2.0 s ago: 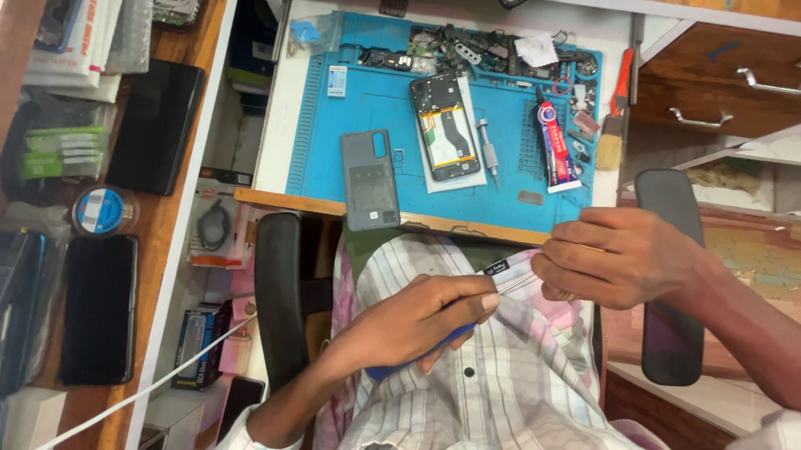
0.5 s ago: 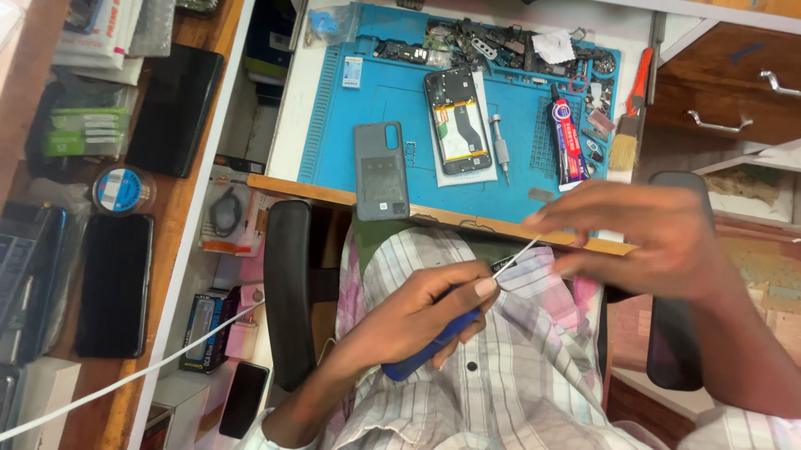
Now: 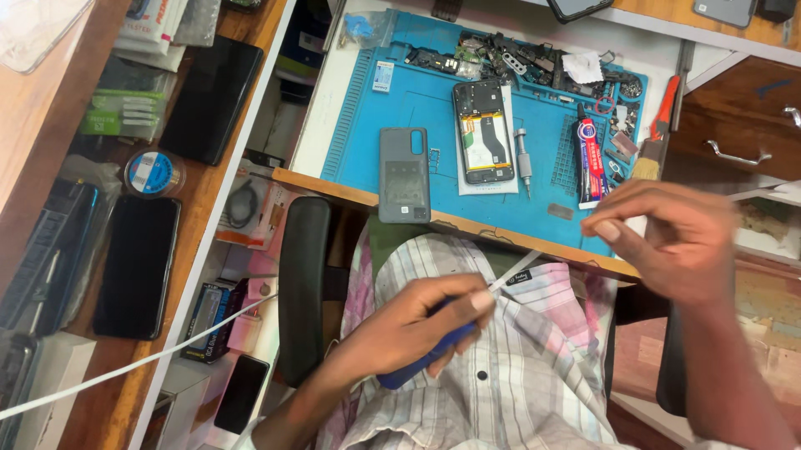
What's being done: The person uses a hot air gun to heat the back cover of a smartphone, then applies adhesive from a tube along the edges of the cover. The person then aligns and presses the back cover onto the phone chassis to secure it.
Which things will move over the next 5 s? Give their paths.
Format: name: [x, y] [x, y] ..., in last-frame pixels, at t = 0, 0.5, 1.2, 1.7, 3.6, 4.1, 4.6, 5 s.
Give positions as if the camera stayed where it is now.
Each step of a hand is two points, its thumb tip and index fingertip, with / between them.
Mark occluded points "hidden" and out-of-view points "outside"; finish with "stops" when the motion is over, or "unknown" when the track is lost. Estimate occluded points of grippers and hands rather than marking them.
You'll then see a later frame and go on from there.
blue rotary tool with metal rod: [428, 351] [428, 278] [234, 349] [401, 168] hidden hidden hidden hidden
white charging cable: hidden [409, 361] outside [325, 217] [189, 419] [182, 422] [181, 409] [179, 415]
left hand: [484, 293]/[477, 327] [441, 249]/[434, 189] [539, 449]/[558, 430] [347, 220]/[330, 179] [93, 374]/[82, 355] [114, 367]/[110, 357] [105, 371]/[105, 354] [112, 360]/[85, 344]
right hand: [599, 219]/[601, 222] [434, 322]/[415, 278] [230, 397]/[210, 355] [383, 178]/[387, 146] [118, 24]/[145, 18] [137, 249]/[166, 187] stops

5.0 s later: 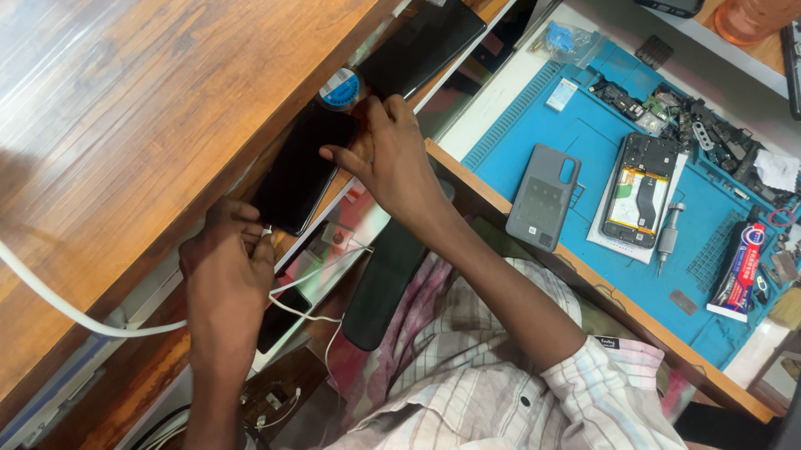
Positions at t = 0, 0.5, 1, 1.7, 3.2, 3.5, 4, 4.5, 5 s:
gray phone back cover: [543, 198] [543, 198] [543, 198] [543, 198] [712, 179] [690, 164] [670, 115] [737, 252] [713, 186]
red and blue adhesive tube: [740, 269] [740, 269] [740, 269] [740, 269] [637, 286] [651, 269] [707, 251] [791, 226] [745, 241]
white charging cable: [295, 312] [294, 321] [296, 321] [314, 321] [263, 303] stops
left hand: [265, 240]/[254, 216] [256, 239]/[251, 228] [246, 267]/[252, 264] [272, 218]/[262, 199] [724, 150]/[730, 168] [722, 145]/[695, 162] [686, 80]/[674, 95] [762, 236]/[751, 215] [736, 178]/[754, 146]
right hand: [321, 155]/[363, 108] [319, 158]/[360, 107] [317, 156]/[358, 104] [366, 179]/[379, 136] [632, 257]/[660, 233] [619, 240]/[644, 231] [697, 261]/[729, 255] [743, 258]/[731, 225] [706, 241]/[731, 257]

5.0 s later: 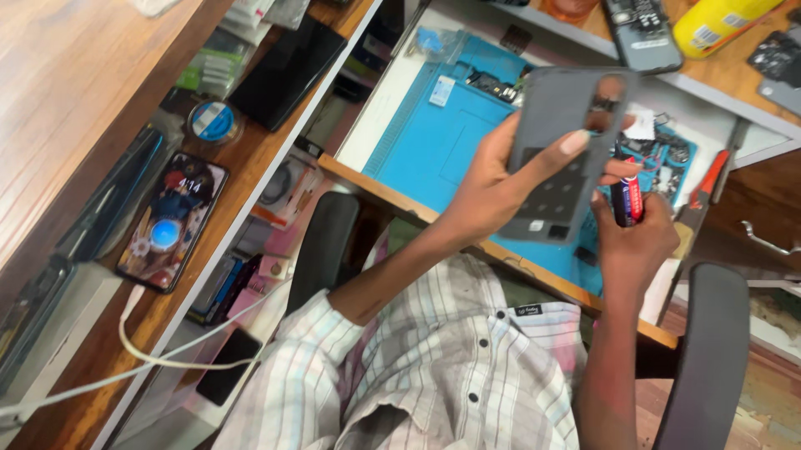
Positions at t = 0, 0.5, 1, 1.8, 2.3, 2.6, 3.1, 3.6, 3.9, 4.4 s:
gray phone back cover: [563, 155] [553, 200] [590, 192] [578, 202] [574, 204] stops
red and blue adhesive tube: [627, 194] outside [719, 255] [636, 259] [648, 258] [647, 259] [638, 261] [629, 265] stops
left hand: [567, 146]/[587, 115] [592, 181]/[611, 111] [614, 165]/[633, 117] [486, 142]/[630, 101] [485, 142]/[625, 113] [482, 142]/[622, 117] [486, 145]/[620, 120] [483, 147]/[620, 116] stops
right hand: [598, 200]/[620, 210] [767, 253]/[781, 202] [782, 301]/[742, 220] [684, 300]/[642, 208] [689, 289]/[651, 213] [690, 295]/[647, 219] [696, 296]/[642, 212] [681, 292]/[640, 220] [677, 295]/[638, 224] [686, 290]/[652, 215]

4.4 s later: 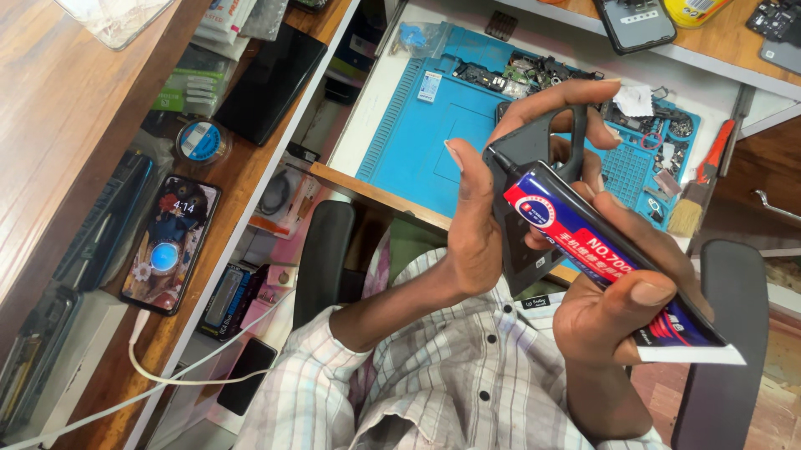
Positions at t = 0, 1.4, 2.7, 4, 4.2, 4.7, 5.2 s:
gray phone back cover: [533, 204] [535, 203] [535, 203] [531, 204] [530, 184] [596, 198] [588, 231]
red and blue adhesive tube: [605, 257] [632, 248] [650, 240] [663, 231] [707, 238] [787, 150] [769, 151]
left hand: [438, 155]/[585, 106] [441, 158]/[586, 100] [436, 154]/[584, 89] [439, 157]/[574, 77] [435, 179]/[521, 56] [455, 236]/[543, 56] [560, 172]/[651, 145]
right hand: [657, 283]/[624, 206] [689, 278]/[642, 200] [698, 271]/[661, 191] [708, 253]/[676, 185] [772, 267]/[709, 195] outside/[783, 133] outside/[783, 143]

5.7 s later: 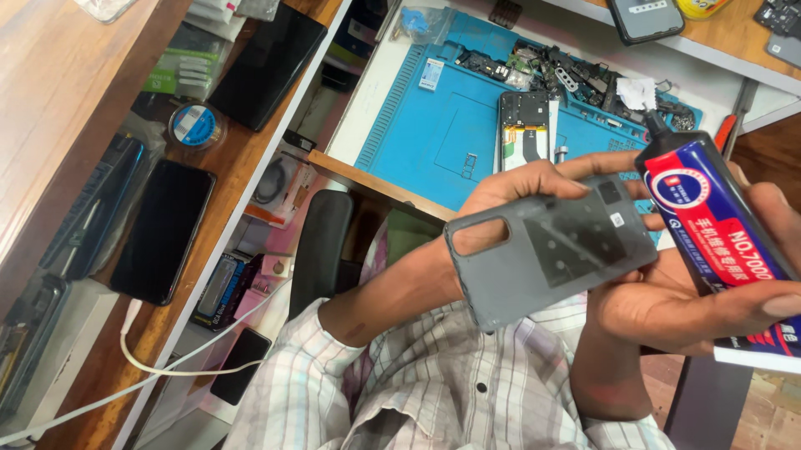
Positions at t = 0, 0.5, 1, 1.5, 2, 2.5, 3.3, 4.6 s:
gray phone back cover: [551, 250] [528, 202] [528, 200] [525, 196] [522, 196] [519, 189] [514, 187] [521, 190]
red and blue adhesive tube: [723, 244] [599, 297] [561, 290] [559, 286] [555, 293] [537, 290] [559, 282] [560, 291]
left hand: [575, 187]/[635, 166] [561, 136]/[610, 100] [560, 143]/[613, 110] [558, 135]/[611, 95] [554, 137]/[607, 94] [547, 130]/[595, 81] [537, 124]/[588, 77] [536, 115]/[597, 70]
right hand: [786, 302]/[756, 207] [650, 318]/[595, 249] [596, 316]/[557, 238] [593, 314]/[554, 239] [589, 313]/[554, 245] [581, 306]/[553, 243] [593, 293]/[562, 233] [604, 294]/[578, 238]

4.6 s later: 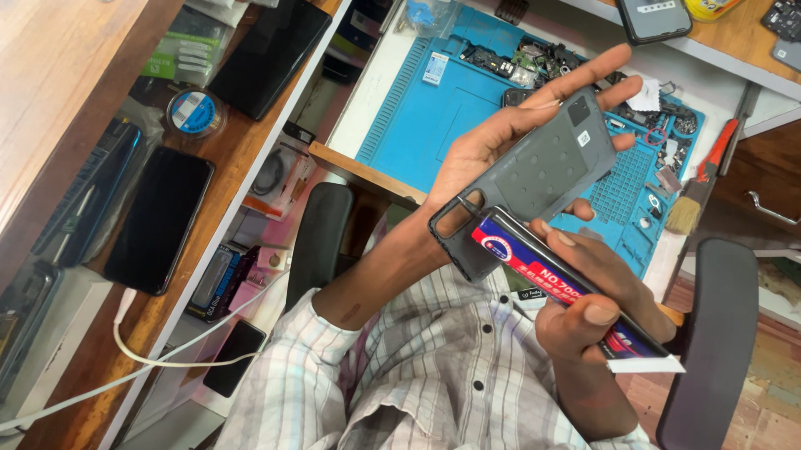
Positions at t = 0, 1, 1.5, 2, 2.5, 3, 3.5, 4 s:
gray phone back cover: [524, 184] [522, 190] [523, 191] [523, 193] [522, 196] stops
red and blue adhesive tube: [563, 286] [589, 275] [596, 271] [601, 266] [620, 254] [621, 254] [627, 247] [630, 246]
left hand: [541, 108]/[604, 63] [538, 114]/[600, 76] [535, 114]/[603, 75] [534, 115]/[601, 76] [539, 115]/[597, 86] [537, 112]/[602, 79] [533, 112]/[595, 90] [535, 109]/[597, 96]
right hand: [608, 290]/[581, 233] [638, 292]/[602, 228] [637, 279]/[603, 227] [638, 283]/[602, 226] [658, 262]/[623, 221] [663, 258]/[627, 214] [672, 251]/[635, 210] [674, 250]/[641, 203]

